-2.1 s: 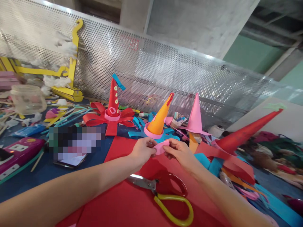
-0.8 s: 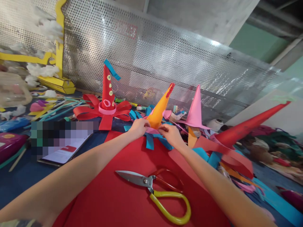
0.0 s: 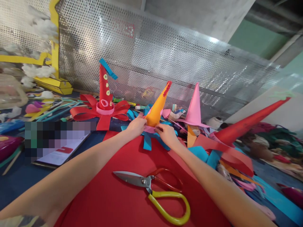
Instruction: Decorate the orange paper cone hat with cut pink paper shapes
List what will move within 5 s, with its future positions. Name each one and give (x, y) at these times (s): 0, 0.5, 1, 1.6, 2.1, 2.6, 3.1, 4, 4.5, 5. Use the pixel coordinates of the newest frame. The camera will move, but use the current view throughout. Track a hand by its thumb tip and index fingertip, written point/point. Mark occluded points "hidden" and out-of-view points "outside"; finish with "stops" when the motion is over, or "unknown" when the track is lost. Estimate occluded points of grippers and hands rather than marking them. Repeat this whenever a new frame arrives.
pink paper cutout: (150, 129) (149, 129) (151, 128) (150, 128) (152, 126) (151, 126) (150, 127) (157, 123) (154, 127) (154, 127)
left hand: (144, 127)/(145, 128) (144, 126)/(146, 127) (148, 125)/(148, 126) (143, 127)/(145, 125) (148, 129)/(148, 127) (149, 130)/(147, 130) (149, 129)/(147, 130) (144, 124)/(141, 121) (148, 130)/(150, 124) (149, 129)/(151, 125)
right hand: (154, 130)/(155, 129) (153, 129)/(154, 128) (155, 128)/(155, 126) (155, 129)/(155, 129) (156, 128)/(156, 127) (154, 128)/(155, 126) (161, 125)/(161, 124) (160, 126)/(160, 125) (157, 127)/(157, 125) (155, 129)/(155, 126)

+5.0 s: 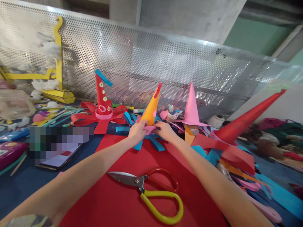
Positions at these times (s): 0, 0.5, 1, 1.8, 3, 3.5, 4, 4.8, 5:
left hand: (145, 130)/(147, 127) (145, 126)/(148, 124) (144, 134)/(146, 134) (143, 134)/(143, 131) (145, 132)/(146, 129) (146, 133)/(145, 129) (144, 134)/(145, 129) (147, 133)/(147, 128) (146, 133)/(146, 126)
right hand: (151, 130)/(151, 127) (152, 125)/(154, 124) (150, 133)/(152, 131) (160, 129)/(160, 128) (153, 131)/(154, 130) (153, 132)/(153, 131) stops

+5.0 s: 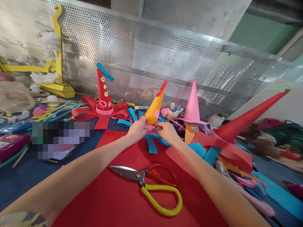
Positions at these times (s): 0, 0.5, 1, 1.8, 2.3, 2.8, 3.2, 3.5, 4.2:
pink paper cutout: (150, 127) (150, 127) (147, 128) (147, 127) (148, 128) (148, 129) (149, 123) (144, 125) (127, 127)
left hand: (147, 129)/(147, 123) (146, 129)/(146, 123) (140, 128)/(142, 121) (142, 129)/(142, 123) (146, 130)/(144, 130) (146, 131)/(144, 132) (143, 130)/(142, 122) (147, 131)/(145, 129) (129, 129)/(127, 128)
right hand: (153, 130)/(154, 128) (152, 131)/(154, 128) (150, 130)/(152, 129) (150, 131)/(152, 129) (150, 132)/(152, 130) (151, 131)/(153, 129) (153, 127)/(155, 127) (149, 130)/(150, 133) (158, 189)/(149, 174)

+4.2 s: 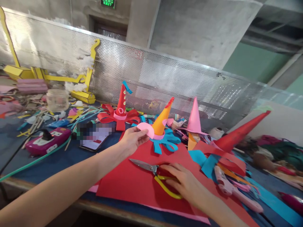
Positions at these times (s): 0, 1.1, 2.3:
pink paper cutout: (146, 129) (141, 131) (146, 135)
scissors with yellow and red handles: (156, 171) (176, 155) (180, 157)
left hand: (148, 130)/(146, 130) (144, 134)/(143, 130) (148, 139)/(147, 135)
right hand: (168, 179)/(160, 168) (172, 155)/(168, 153) (184, 179)/(171, 157)

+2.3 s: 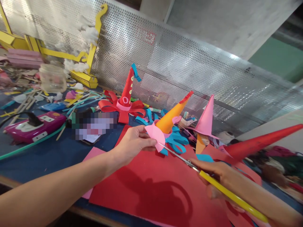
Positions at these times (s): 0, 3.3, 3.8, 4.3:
left hand: (159, 141)/(157, 134) (162, 145)/(160, 139) (163, 146)/(163, 140) (162, 145)/(158, 137)

